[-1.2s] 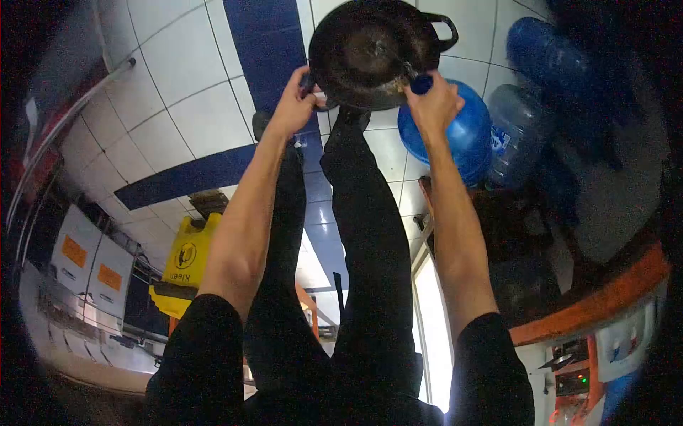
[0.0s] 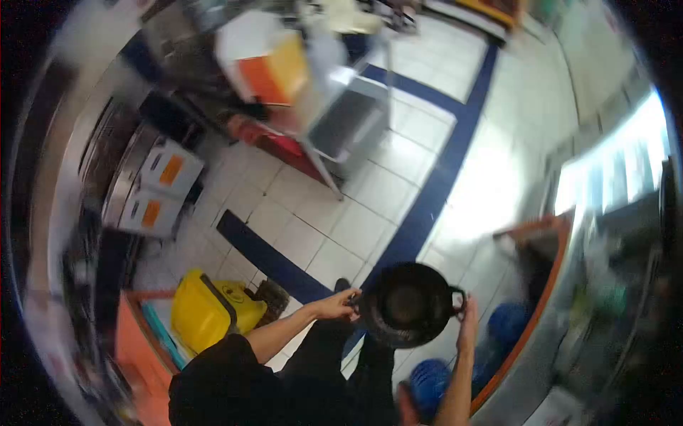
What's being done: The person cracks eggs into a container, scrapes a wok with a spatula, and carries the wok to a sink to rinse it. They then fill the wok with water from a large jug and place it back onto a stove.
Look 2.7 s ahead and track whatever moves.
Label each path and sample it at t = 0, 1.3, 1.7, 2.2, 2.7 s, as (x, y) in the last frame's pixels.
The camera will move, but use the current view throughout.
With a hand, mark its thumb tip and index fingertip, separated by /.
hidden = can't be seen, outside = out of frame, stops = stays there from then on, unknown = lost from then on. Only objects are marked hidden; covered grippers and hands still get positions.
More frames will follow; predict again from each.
black two-handled wok: (406, 305) (107, 224) (84, 247) (69, 237) (71, 220)
left hand: (355, 312)/(363, 294) (101, 255)/(104, 257) (81, 270)/(82, 272) (67, 256)/(67, 257) (67, 234)/(68, 234)
right hand: (470, 303)/(466, 296) (104, 191)/(110, 194) (85, 220)/(89, 224) (69, 215)/(73, 219) (72, 202)/(77, 202)

